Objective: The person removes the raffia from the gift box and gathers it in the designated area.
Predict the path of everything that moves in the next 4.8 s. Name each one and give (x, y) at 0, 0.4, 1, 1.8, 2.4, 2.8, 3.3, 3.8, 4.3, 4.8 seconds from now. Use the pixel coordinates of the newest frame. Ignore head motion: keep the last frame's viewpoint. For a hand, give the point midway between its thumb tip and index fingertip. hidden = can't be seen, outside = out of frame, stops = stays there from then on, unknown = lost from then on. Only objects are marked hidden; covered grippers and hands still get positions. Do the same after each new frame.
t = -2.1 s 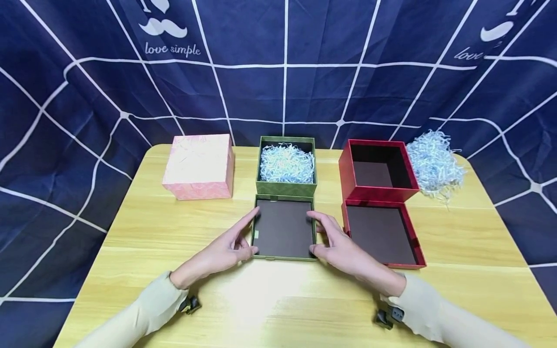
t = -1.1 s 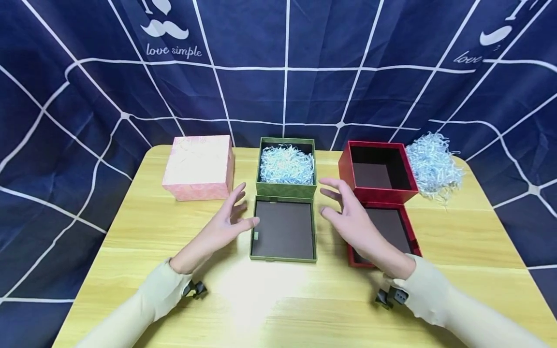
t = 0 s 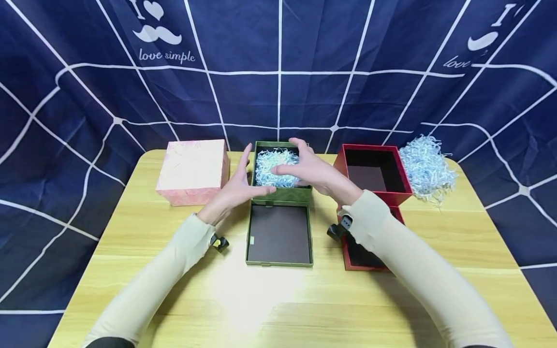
light blue raffia bunch: (274, 167) (274, 166) (268, 166) (266, 167) (271, 166) (276, 161) (286, 154) (295, 143) (310, 130) (334, 122)
right hand: (290, 154) (284, 159) (275, 167) (269, 174) (273, 166) (278, 157) (293, 142) (303, 133) (316, 124) (341, 116)

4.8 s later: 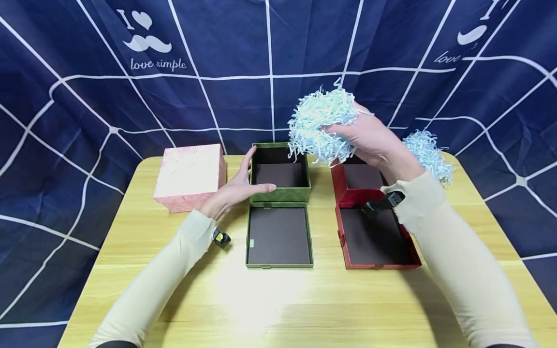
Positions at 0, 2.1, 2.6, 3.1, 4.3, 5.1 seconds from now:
light blue raffia bunch: (323, 125) hidden (510, 169) (463, 186) (438, 194) (444, 196)

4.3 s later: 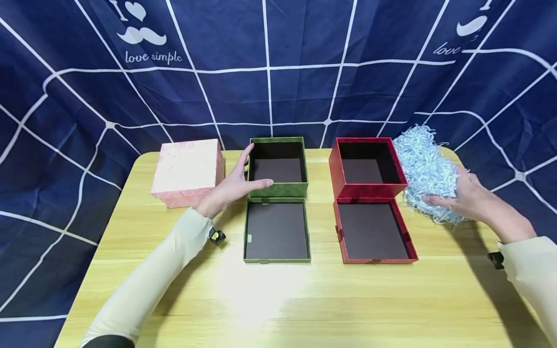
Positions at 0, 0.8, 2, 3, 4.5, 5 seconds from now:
left hand: (269, 160) (259, 155) (210, 150) (158, 158) (170, 162) (169, 162)
right hand: (449, 182) (459, 170) (399, 150) (274, 150) (217, 161) (217, 160)

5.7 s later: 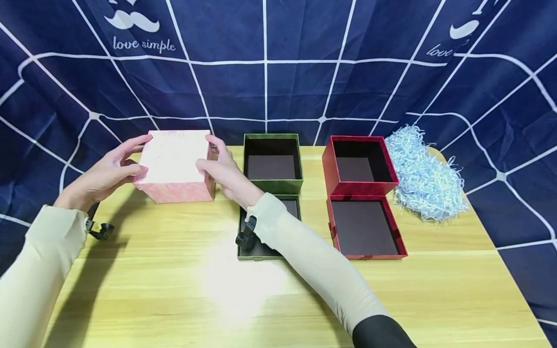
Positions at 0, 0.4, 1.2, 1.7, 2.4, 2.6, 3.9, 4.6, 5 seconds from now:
pink box lid: (173, 158) (171, 153) (169, 162) (170, 171) (156, 171) (151, 171) (152, 221) (166, 229) (172, 231)
left hand: (156, 154) (151, 147) (144, 149) (134, 173) (123, 183) (122, 186) (123, 218) (138, 228) (147, 229)
right hand: (209, 153) (208, 149) (209, 148) (215, 155) (206, 168) (204, 169) (196, 218) (204, 228) (209, 233)

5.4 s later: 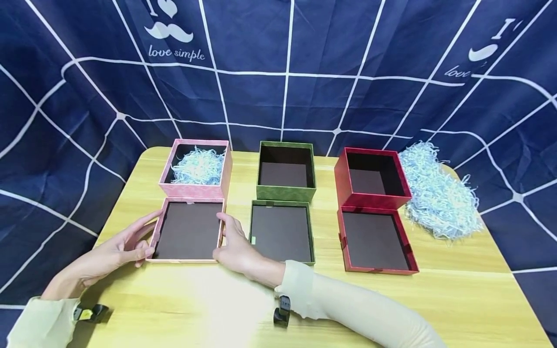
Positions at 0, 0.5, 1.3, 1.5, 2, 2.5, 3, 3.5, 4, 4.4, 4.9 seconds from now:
light blue raffia bunch: (198, 167) (198, 167) (198, 167) (198, 167) (198, 167) (192, 171) (192, 169) (184, 163) (181, 163) (183, 161) (189, 157)
left hand: (164, 230) (164, 228) (152, 191) (155, 181) (165, 162) (183, 159) stops
right hand: (224, 236) (224, 227) (224, 185) (219, 177) (209, 156) (201, 149) (202, 158) (191, 165) (183, 169) (187, 163) (196, 150)

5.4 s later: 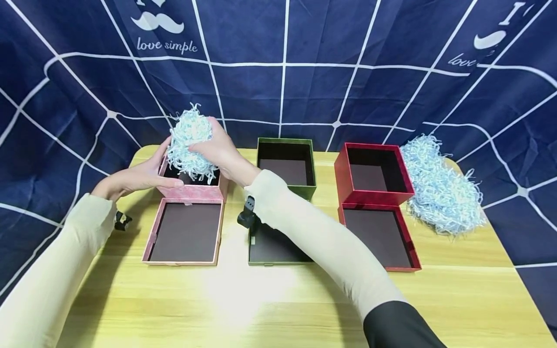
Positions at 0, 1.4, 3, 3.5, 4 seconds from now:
light blue raffia bunch: (192, 145) (284, 119) hidden hidden hidden
right hand: (200, 132) (294, 108) unknown

